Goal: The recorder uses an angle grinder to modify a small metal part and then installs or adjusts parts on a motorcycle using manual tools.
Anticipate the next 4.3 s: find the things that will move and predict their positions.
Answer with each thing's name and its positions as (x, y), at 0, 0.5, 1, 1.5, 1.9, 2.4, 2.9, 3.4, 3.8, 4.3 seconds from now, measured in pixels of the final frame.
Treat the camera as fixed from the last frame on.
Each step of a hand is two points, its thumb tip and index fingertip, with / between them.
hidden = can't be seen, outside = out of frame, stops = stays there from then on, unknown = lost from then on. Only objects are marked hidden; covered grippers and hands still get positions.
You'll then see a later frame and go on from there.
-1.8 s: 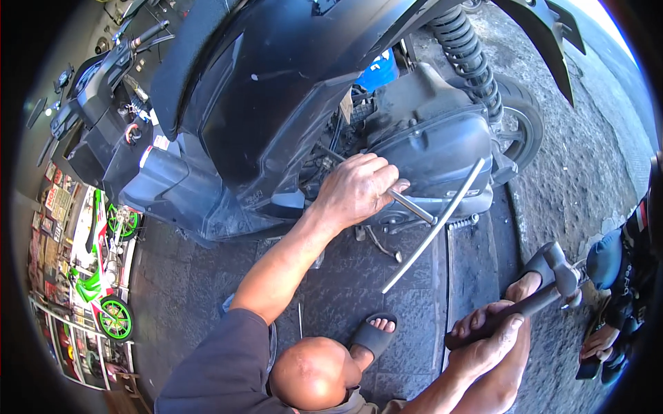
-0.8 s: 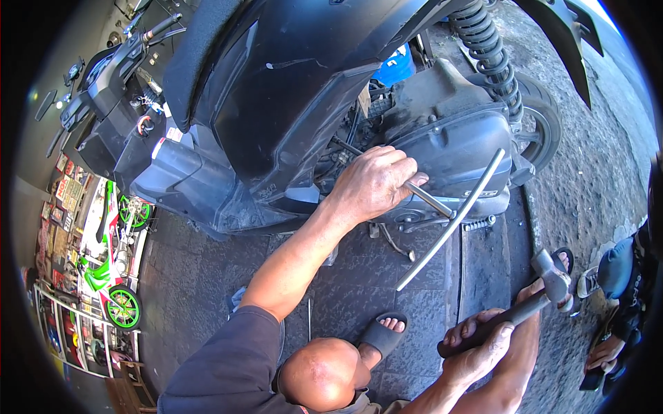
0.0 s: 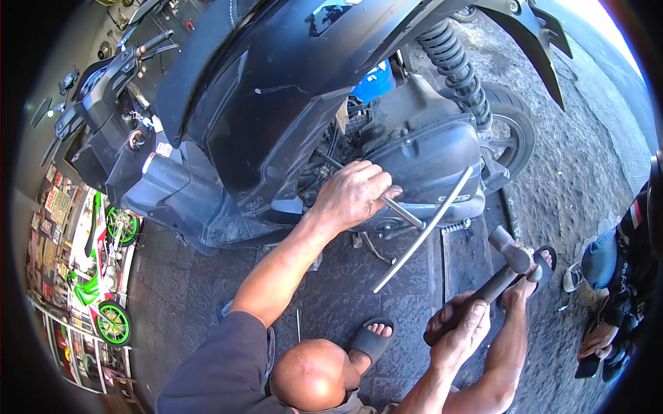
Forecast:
metal T-handle socket wrench: (392, 205) (390, 198) (391, 197) (391, 193) (387, 196) (387, 195) (391, 192) (389, 194) (387, 194) (384, 191)
ball-peen hammer with dark handle: (487, 293) (490, 299) (483, 297) (448, 269) (499, 300) (501, 301) (519, 344) (499, 297) (489, 298) (460, 285)
right hand: (483, 301)/(458, 302) (485, 307)/(462, 306) (479, 307)/(455, 307) (473, 302)/(449, 305) (503, 305)/(477, 304) (502, 310)/(474, 308) (494, 311)/(467, 307) (499, 307)/(470, 302) (482, 312)/(454, 309) (455, 298)/(432, 302)

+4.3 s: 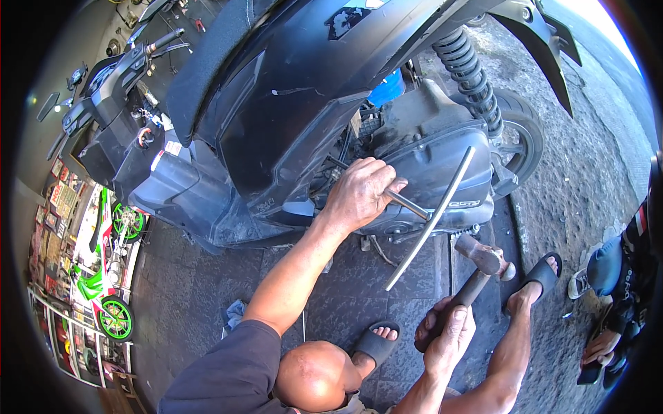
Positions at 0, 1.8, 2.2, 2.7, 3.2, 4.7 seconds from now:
ball-peen hammer with dark handle: (468, 293) (457, 274) (505, 306) (495, 303) (489, 309) (511, 316)
right hand: (463, 306)/(440, 309) (467, 305)/(445, 314) (503, 317)/(473, 311) (493, 314)/(462, 311) (487, 318)/(457, 314) (517, 323)/(490, 313)

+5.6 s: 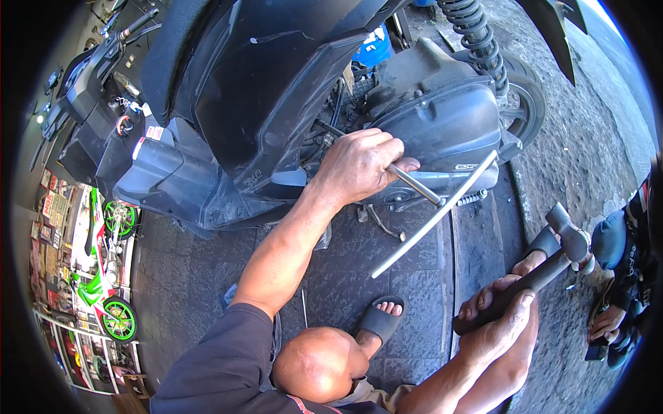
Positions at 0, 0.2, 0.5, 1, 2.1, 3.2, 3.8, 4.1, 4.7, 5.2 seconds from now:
metal T-handle socket wrench: (405, 178) (430, 205) (455, 278) (346, 282) (305, 300) (315, 288) stops
ball-peen hammer with dark handle: (526, 286) (540, 288) (560, 315) (419, 298) (404, 289) (412, 289) (404, 291) stops
long screwdriver with yellow and black handle: hidden hidden hidden hidden hidden hidden (254, 333) (275, 331) (358, 289) (347, 248)
left hand: (416, 165)/(388, 160) (445, 205)/(424, 190) (460, 293)/(454, 286) (348, 284)/(341, 284) (311, 310)/(303, 310) (261, 347)/(260, 350) (251, 329)/(249, 336) (284, 325)/(272, 335) (330, 222)/(326, 220) (329, 196)/(323, 195)
right hand: (535, 291)/(503, 284) (550, 295)/(520, 285) (562, 310)/(554, 301) (412, 308)/(423, 297) (402, 293)/(412, 284) (415, 308)/(418, 307) (393, 316)/(398, 313) (332, 327)/(336, 296) (359, 332)/(370, 324) (348, 299)/(358, 272)

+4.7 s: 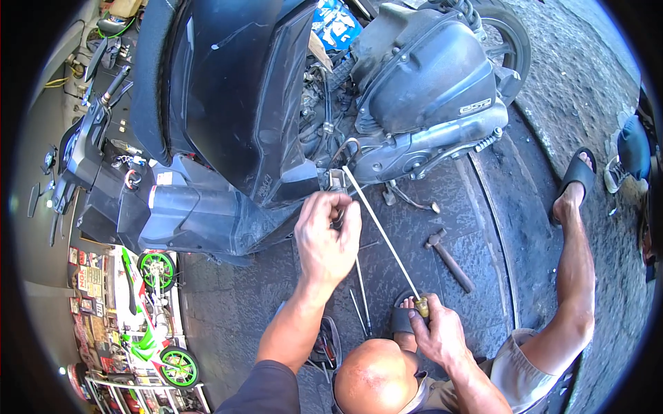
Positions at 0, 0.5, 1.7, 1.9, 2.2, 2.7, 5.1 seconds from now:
long screwdriver with yellow and black handle: (402, 269) (377, 227) (360, 208) stops
left hand: (350, 204)/(346, 203) (343, 179)/(337, 181) (343, 184)/(340, 179) (333, 186)/(331, 187) (338, 189)/(343, 199) (343, 191)/(354, 199) (345, 183)/(348, 190)
right hand: (413, 314)/(423, 303) (391, 280)/(396, 250) (374, 249)/(378, 225) (373, 247)/(371, 227) (374, 236)/(361, 231) (364, 250)/(371, 210) (377, 236)/(368, 224)

